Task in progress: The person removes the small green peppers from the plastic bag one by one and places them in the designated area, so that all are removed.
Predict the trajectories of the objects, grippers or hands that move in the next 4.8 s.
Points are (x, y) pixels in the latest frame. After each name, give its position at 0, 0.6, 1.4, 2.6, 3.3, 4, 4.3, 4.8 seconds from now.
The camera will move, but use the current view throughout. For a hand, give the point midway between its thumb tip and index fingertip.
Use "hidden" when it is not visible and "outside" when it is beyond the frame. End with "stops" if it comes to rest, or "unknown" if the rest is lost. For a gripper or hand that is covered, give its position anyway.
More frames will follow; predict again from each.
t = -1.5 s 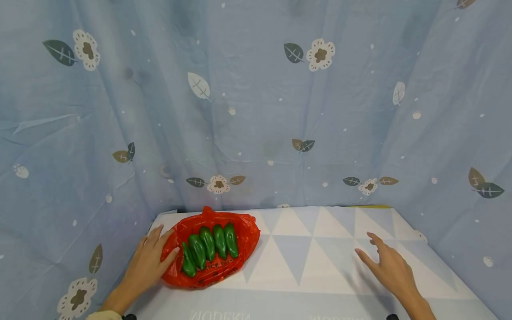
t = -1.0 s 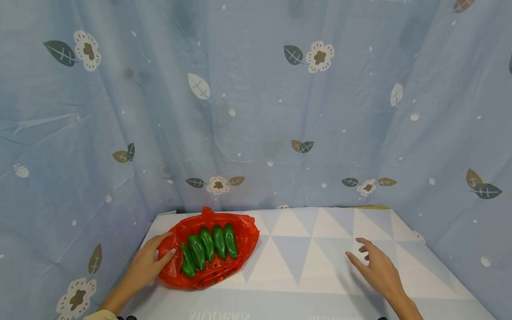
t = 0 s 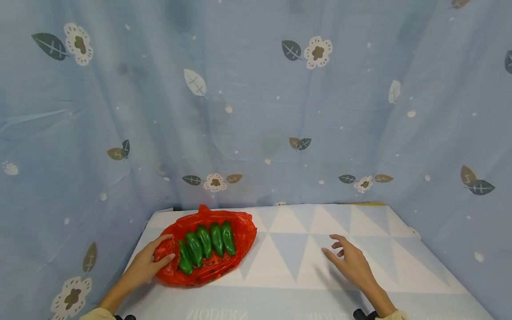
right hand: (324, 243) (309, 238) (276, 236) (237, 236) (223, 231) (218, 228) stops

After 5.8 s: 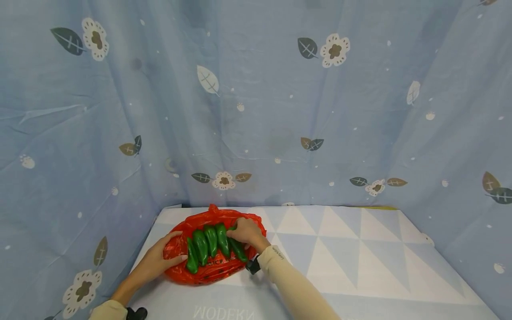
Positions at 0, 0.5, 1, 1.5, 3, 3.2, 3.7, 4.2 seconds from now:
small green pepper: (238, 247) (237, 249) (239, 251) (243, 244) (270, 239) (273, 239) (282, 239) (292, 240)
right hand: (228, 235) (227, 234) (229, 233) (234, 227) (263, 221) (267, 221) (276, 221) (286, 222)

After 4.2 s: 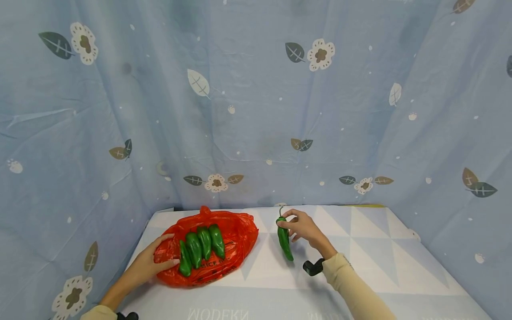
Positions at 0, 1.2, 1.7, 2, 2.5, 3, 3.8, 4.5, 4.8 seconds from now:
small green pepper: (284, 239) (293, 238) (296, 239) (295, 238) (295, 237) (298, 237) stops
right hand: (278, 222) (290, 221) (291, 222) (290, 221) (292, 222) (293, 221) (287, 213) (257, 218) (245, 222)

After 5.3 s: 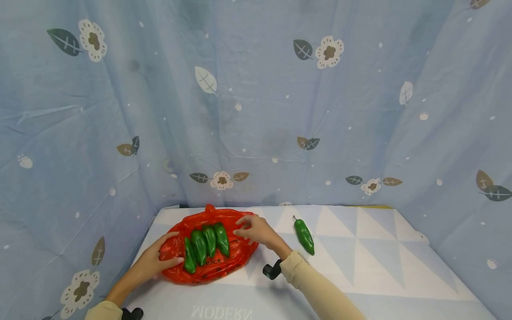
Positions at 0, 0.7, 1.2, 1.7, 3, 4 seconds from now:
small green pepper: (222, 239) (222, 239) (224, 242) (224, 244) (223, 244) (227, 250)
right hand: (232, 229) (220, 230) (218, 228) (214, 232) (217, 227) (219, 233)

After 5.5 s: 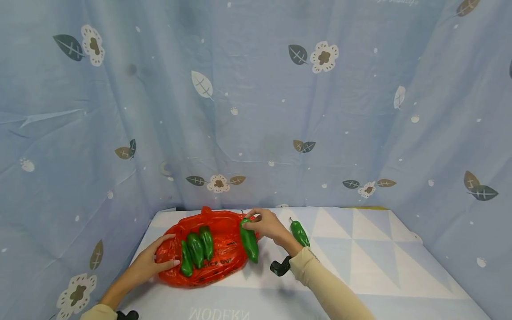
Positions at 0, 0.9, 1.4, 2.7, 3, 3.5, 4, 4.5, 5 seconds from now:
small green pepper: (250, 241) (270, 238) (279, 237) (302, 237) (308, 237) (314, 236) stops
right hand: (242, 223) (263, 221) (272, 219) (299, 219) (305, 221) (310, 221) stops

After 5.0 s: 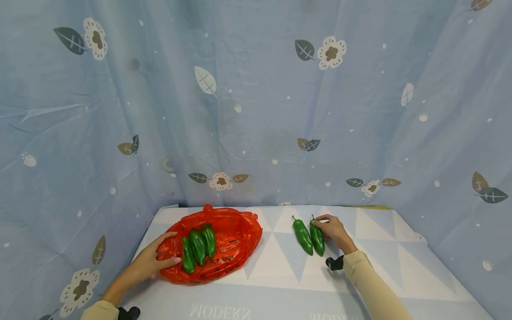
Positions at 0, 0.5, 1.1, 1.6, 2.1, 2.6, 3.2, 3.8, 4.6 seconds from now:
right hand: (313, 222) (316, 219) (307, 211) (291, 210) (270, 215) (251, 221) (233, 224) (219, 229) (208, 236)

